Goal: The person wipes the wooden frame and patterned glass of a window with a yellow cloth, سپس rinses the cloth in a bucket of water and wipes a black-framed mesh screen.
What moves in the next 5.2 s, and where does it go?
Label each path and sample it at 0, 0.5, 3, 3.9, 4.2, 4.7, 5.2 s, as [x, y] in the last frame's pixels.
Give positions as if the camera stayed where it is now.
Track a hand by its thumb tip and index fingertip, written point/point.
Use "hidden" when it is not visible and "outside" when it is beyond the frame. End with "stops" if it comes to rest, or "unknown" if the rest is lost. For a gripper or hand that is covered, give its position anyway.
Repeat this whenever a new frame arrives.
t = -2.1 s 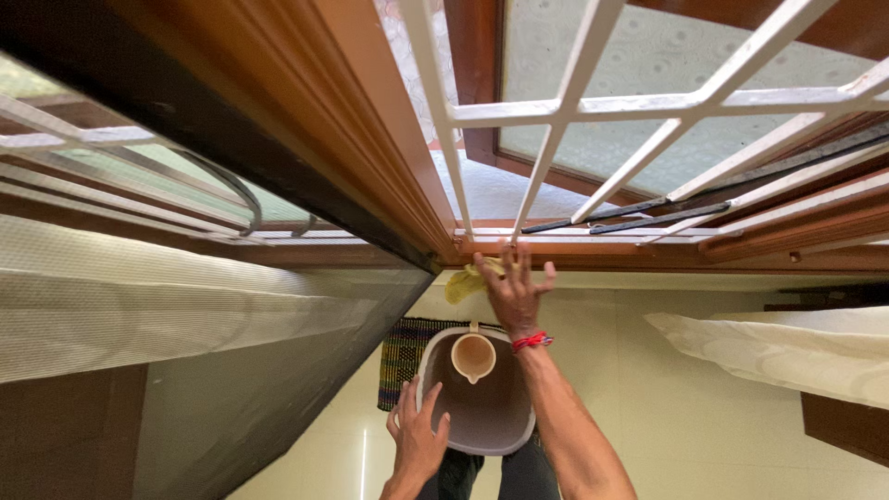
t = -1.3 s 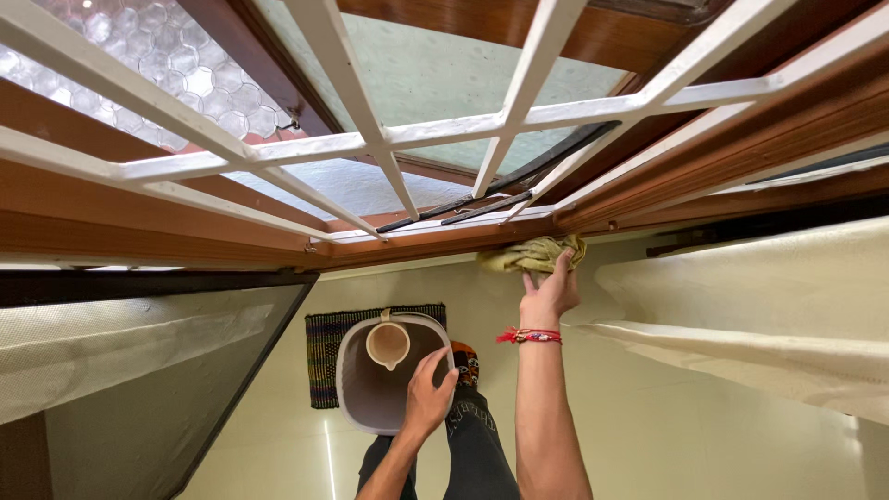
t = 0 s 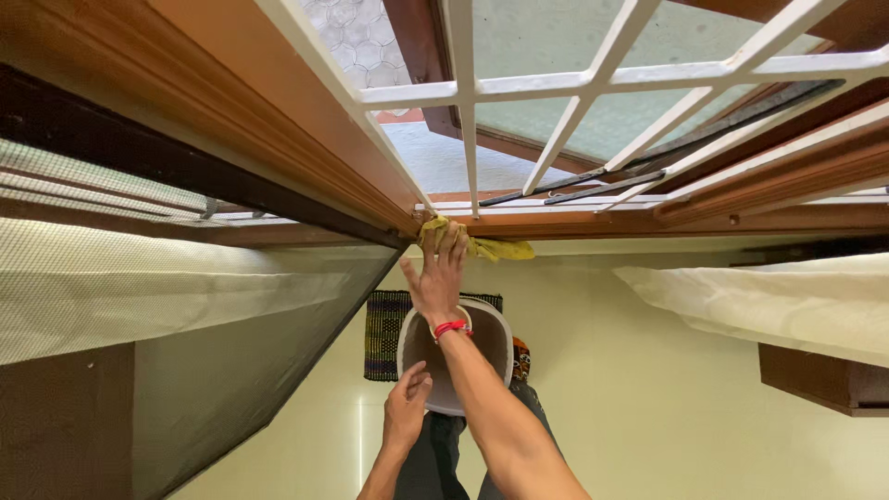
yellow cloth: [465, 242] [424, 268] [205, 205] outside outside outside outside
left hand: [426, 380]/[423, 363] [445, 407]/[441, 390] [387, 393]/[392, 381] [459, 373]/[459, 362] [507, 372]/[505, 361] [479, 368]/[479, 355] [483, 395]/[482, 383]
right hand: [401, 259]/[432, 223] [446, 285]/[430, 259] [220, 214]/[175, 168] [805, 179]/outside [858, 180]/outside [746, 200]/[870, 145] outside

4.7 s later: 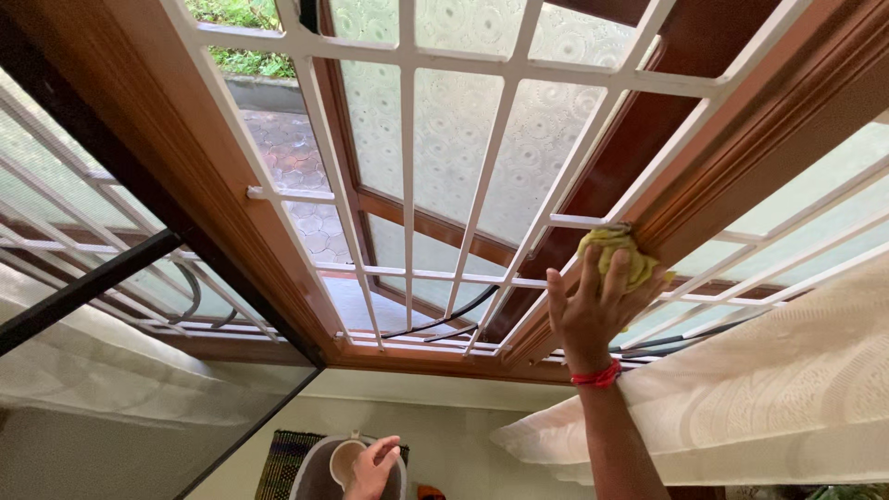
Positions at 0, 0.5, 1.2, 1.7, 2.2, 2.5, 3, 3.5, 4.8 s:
yellow cloth: [615, 260] [626, 236] [606, 256] [545, 317] [537, 337] [514, 341] [496, 344] hidden [433, 409]
left hand: [400, 443]/[402, 433] [401, 471]/[402, 463] [379, 460]/[381, 454] [397, 464]/[401, 454] [432, 467]/[433, 456] outside outside outside [405, 438]/[405, 424]
right hand: [551, 275]/[596, 246] [606, 257]/[616, 225] [575, 263]/[593, 240] [521, 332]/[523, 310] [525, 361]/[524, 332] [521, 363]/[494, 353] [529, 388]/[477, 367] [506, 389]/[483, 391] [458, 398]/[420, 389]

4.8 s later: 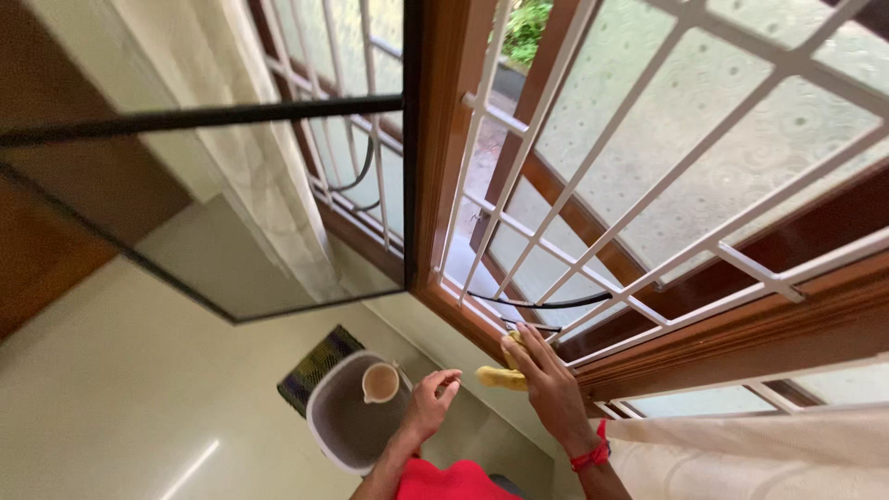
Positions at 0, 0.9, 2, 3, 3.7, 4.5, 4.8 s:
yellow cloth: [507, 364] [888, 241] outside [810, 55] outside outside outside
left hand: [455, 383]/[458, 374] [739, 187]/[791, 105] [725, 141]/[768, 74] [623, 164]/[617, 101] [565, 117]/[525, 45] [551, 134]/[509, 64] [552, 137]/[509, 67]
right hand: [529, 368]/[506, 342] [815, 217]/outside [847, 185]/outside [732, 48]/[737, 1] outside outside outside

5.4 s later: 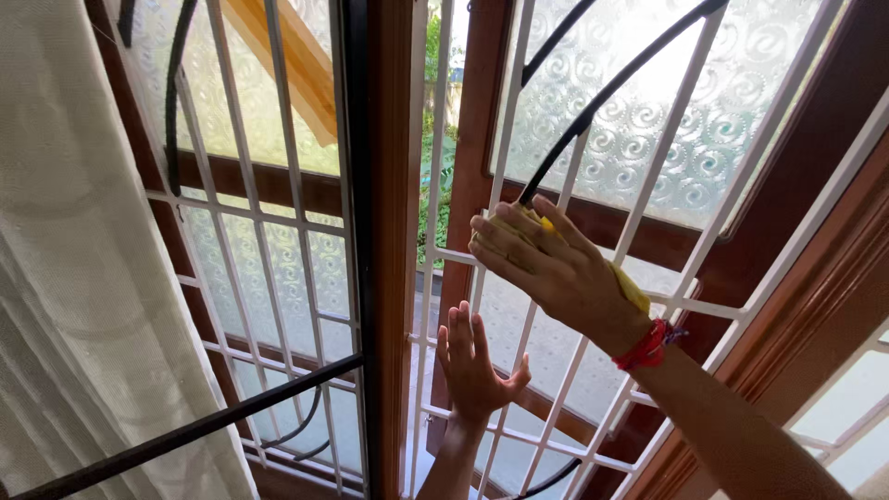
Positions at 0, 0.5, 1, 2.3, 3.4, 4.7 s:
yellow cloth: [549, 233] [563, 255] [664, 229] [692, 315] [667, 308] [749, 336]
right hand: [517, 246]/[474, 230] [527, 259]/[484, 242] [653, 211]/[634, 187] [646, 314]/[683, 279] [716, 188]/[721, 142] [800, 205]/[819, 182]

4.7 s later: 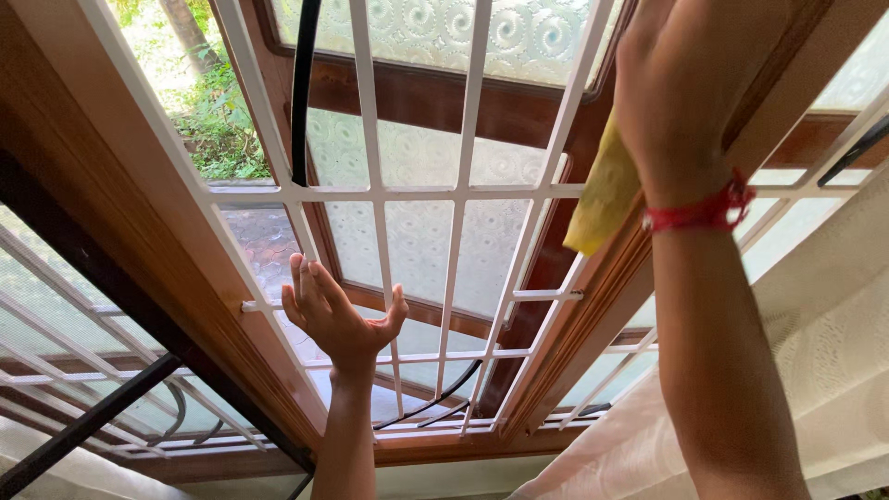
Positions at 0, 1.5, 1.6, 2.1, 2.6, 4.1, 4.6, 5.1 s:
yellow cloth: [606, 187] [675, 162] [669, 169] [554, 346] outside outside outside [587, 326]
left hand: [393, 283]/[313, 261] [387, 283]/[302, 258] [387, 285]/[301, 259] [430, 375]/[373, 342] outside outside outside [577, 295]/[586, 282]
right hand: [650, 2]/outside outside outside [545, 341]/[533, 331] outside outside outside [596, 316]/[606, 297]

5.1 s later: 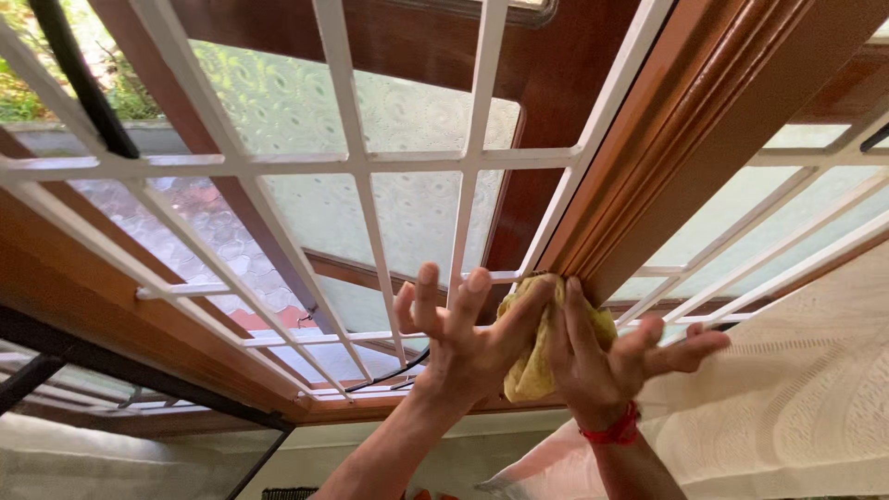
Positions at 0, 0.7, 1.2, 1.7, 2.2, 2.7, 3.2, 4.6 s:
yellow cloth: [549, 333] [518, 309] [517, 367] [513, 339] [501, 325] [500, 321] [501, 315] [426, 332]
left hand: [539, 299]/[548, 287] [483, 297]/[474, 270] [447, 306]/[438, 286] [447, 332]/[443, 314] [441, 329]/[436, 313] [442, 337]/[439, 319] [432, 331]/[431, 315] [375, 352]/[370, 335]
right hand: [563, 316]/[576, 296] [513, 310]/[563, 269] [542, 353]/[544, 324] [543, 338]/[552, 309] [535, 314]/[555, 289] [530, 305]/[547, 276] [529, 301]/[541, 279] [426, 321]/[420, 302]

